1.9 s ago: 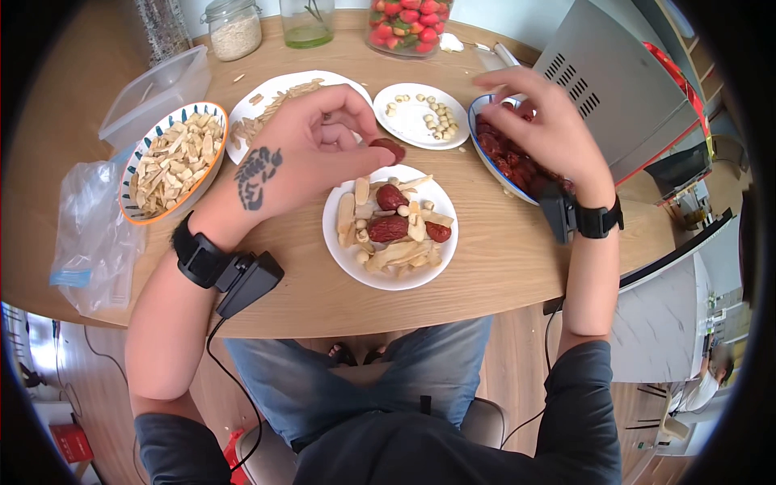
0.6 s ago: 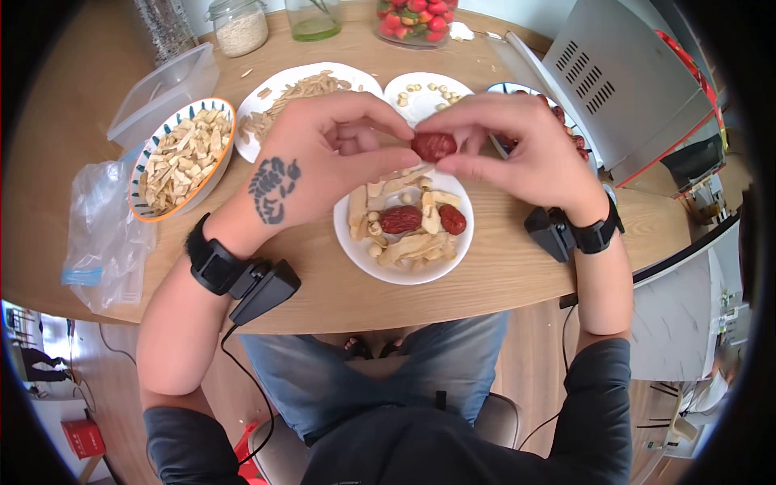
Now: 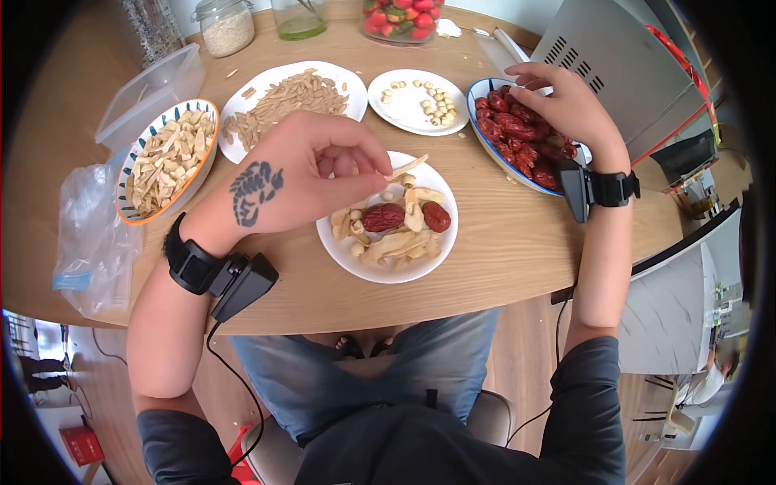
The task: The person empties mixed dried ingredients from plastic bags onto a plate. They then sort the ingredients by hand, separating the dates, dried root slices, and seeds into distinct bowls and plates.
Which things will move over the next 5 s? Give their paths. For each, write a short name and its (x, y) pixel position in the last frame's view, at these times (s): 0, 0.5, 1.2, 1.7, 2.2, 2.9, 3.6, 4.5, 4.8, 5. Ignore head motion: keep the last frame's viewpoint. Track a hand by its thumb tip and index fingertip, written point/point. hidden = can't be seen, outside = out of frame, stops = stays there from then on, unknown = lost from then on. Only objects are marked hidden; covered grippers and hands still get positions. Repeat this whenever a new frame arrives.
large wrinkled red date: (383, 217) (381, 184) (383, 166) (408, 177) hidden hidden hidden hidden hidden hidden
bunch of dried root slices: hidden hidden hidden hidden hidden hidden (388, 155) (393, 177) (384, 171) (386, 161)
left hand: (374, 186)/(381, 176) (366, 203)/(375, 182) (368, 185)/(380, 165) (383, 191)/(383, 171) (358, 141)/(360, 141) (323, 192)/(365, 171) (346, 185)/(361, 174) (370, 192)/(367, 182) (372, 185)/(368, 172) (379, 177)/(372, 164)
right hand: (518, 89)/(514, 74) (447, 221)/(433, 204) (558, 105)/(558, 100) (436, 183)/(415, 152) (555, 131)/(538, 118) (435, 176)/(406, 156) (429, 162)/(416, 154) (422, 185)/(402, 173) (418, 186)/(403, 175) (411, 169)/(403, 163)

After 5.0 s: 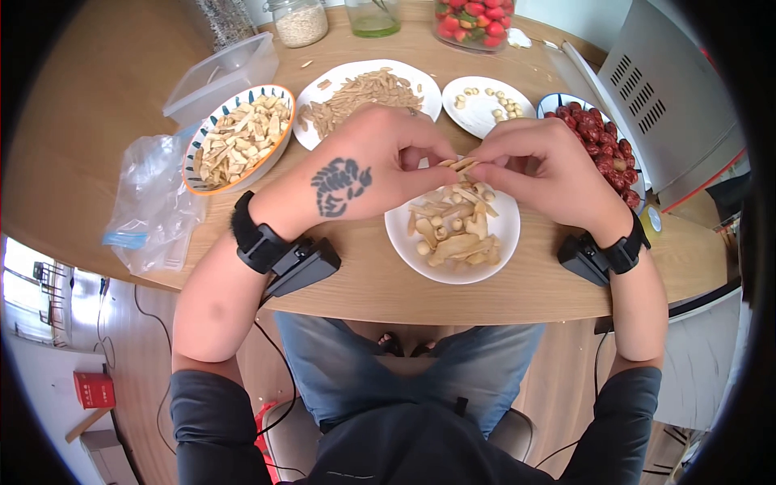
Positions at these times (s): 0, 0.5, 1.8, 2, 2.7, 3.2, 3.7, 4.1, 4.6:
bunch of dried root slices: hidden hidden (456, 175) (465, 178) (464, 162) (447, 138) hidden hidden hidden
left hand: (450, 180)/(444, 167) (279, 72)/(268, 61) (447, 188)/(447, 177) (450, 198)/(455, 179) (445, 176)/(460, 159) (434, 144)/(440, 126) (277, 68)/(267, 64) (425, 212)/(427, 183) (430, 194)/(447, 176)
right hand: (480, 175)/(473, 168) (479, 182)/(475, 175) (480, 193)/(476, 176) (479, 184)/(474, 168) (478, 180)/(467, 147) (476, 175)/(465, 134) (484, 199)/(477, 184) (483, 205)/(481, 191) (490, 195)/(487, 183)

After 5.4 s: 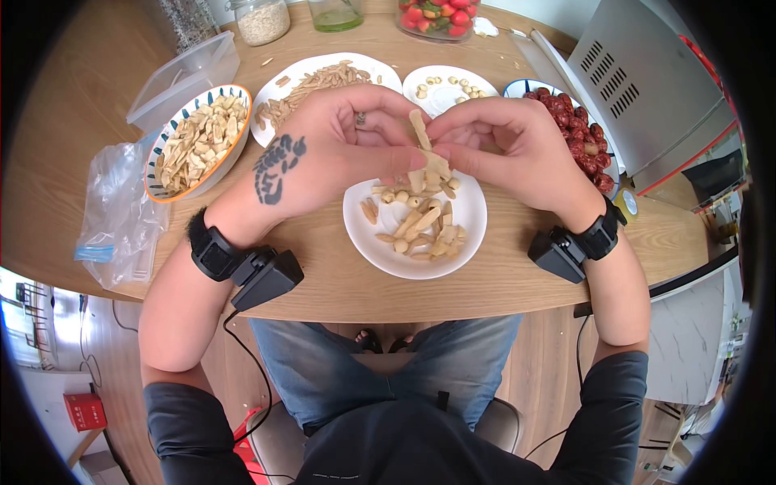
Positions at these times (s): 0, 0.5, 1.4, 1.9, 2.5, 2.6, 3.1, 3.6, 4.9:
bunch of dried root slices: hidden hidden (413, 224) (432, 214) (422, 159) (422, 155) (424, 152) (408, 135) hidden
left hand: (412, 164)/(427, 127) (412, 157)/(415, 135) (336, 148)/(341, 137) (412, 225)/(417, 202) (400, 171)/(410, 151) (398, 163)/(409, 146) (411, 165)/(425, 142) (399, 137)/(406, 127) (389, 195)/(407, 175)
right hand: (444, 158)/(430, 139) (441, 152)/(428, 134) (452, 245)/(432, 217) (448, 216)/(436, 195) (442, 168)/(428, 146) (441, 161)/(429, 138) (440, 152)/(431, 125) (438, 148)/(427, 122) (454, 196)/(432, 175)

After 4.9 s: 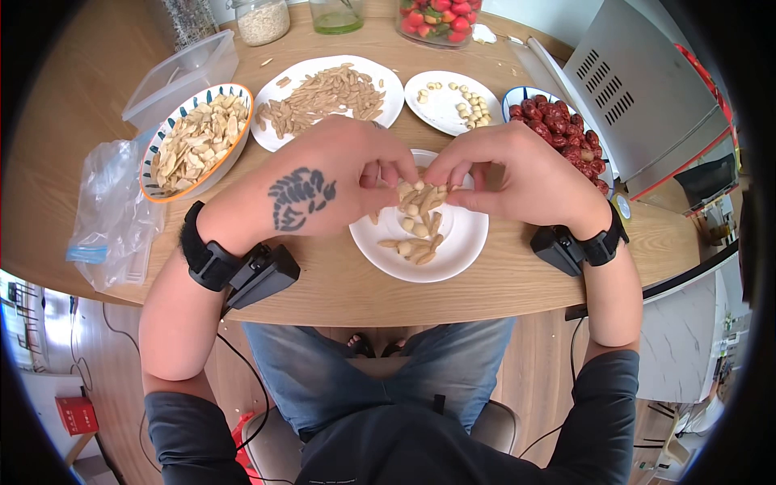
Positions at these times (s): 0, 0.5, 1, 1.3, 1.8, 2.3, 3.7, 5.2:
bunch of dried root slices: hidden (424, 177) (421, 179) (418, 176) (434, 156) (432, 136) hidden hidden
left hand: (394, 198)/(411, 178) (407, 183)/(409, 172) (413, 193)/(414, 173) (409, 188)/(413, 169) (416, 160)/(428, 138) (411, 146)/(422, 122) (398, 161)/(404, 153) (379, 209)/(407, 196)
right hand: (456, 200)/(435, 179) (452, 177)/(441, 162) (451, 178)/(442, 163) (448, 177)/(436, 161) (450, 162)/(442, 139) (454, 148)/(441, 124) (444, 163)/(436, 153) (447, 190)/(427, 172)

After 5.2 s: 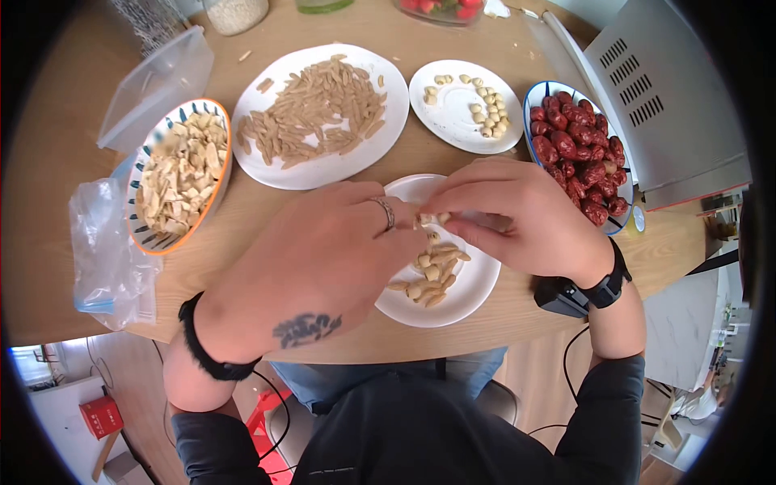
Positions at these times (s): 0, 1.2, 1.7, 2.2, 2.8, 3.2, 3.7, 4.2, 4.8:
bunch of lotus seeds: (434, 218) (449, 230) (454, 239) (472, 202) hidden hidden hidden hidden hidden
pale lotus seed: hidden hidden hidden hidden hidden hidden (417, 195) (476, 137) hidden
left hand: (385, 258)/(416, 245) (405, 259)/(423, 244) (408, 259)/(423, 244) (414, 250)/(429, 234) (412, 241)/(427, 227) (419, 241)/(439, 217) (410, 212)/(416, 190) (414, 217)/(420, 202) (404, 217)/(424, 206)
right hand: (460, 225)/(438, 210) (452, 245)/(446, 227) (451, 252)/(450, 236) (467, 219)/(461, 199) (509, 126)/(497, 108) (448, 238)/(432, 197) (496, 138)/(483, 111) (487, 145)/(479, 124) (489, 226)/(481, 210)

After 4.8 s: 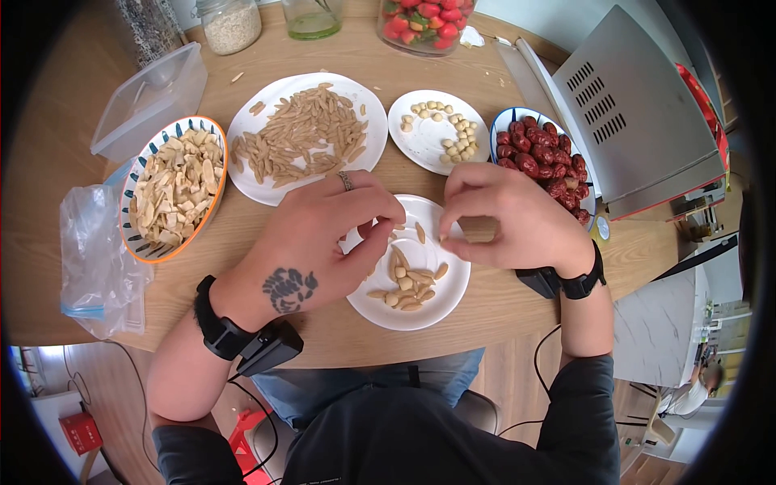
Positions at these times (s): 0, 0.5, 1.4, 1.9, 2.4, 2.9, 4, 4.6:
left hand: (381, 231)/(399, 222) (363, 233)/(387, 219) (352, 204)/(367, 193) (391, 237)/(404, 217) (301, 150)/(305, 136) (378, 272)/(399, 259) (352, 274)/(377, 263) (338, 199)/(348, 191)
right hand: (456, 240)/(449, 226) (448, 222)/(433, 213) (451, 243)/(437, 236) (438, 227)/(430, 216) (432, 271)/(433, 252) (435, 265)/(431, 254) (435, 279)/(419, 275) (432, 276)/(419, 270)

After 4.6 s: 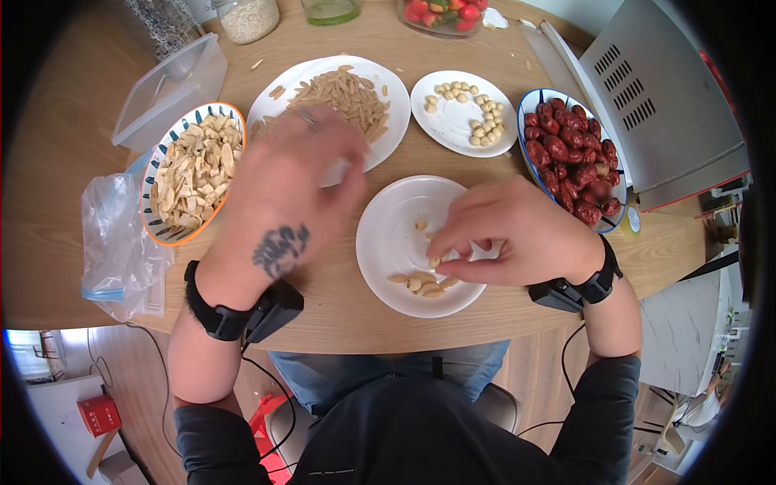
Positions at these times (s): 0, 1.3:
left hand: (357, 179)/(367, 170) (402, 252)/(409, 236)
right hand: (454, 262)/(441, 254) (459, 243)/(450, 228)

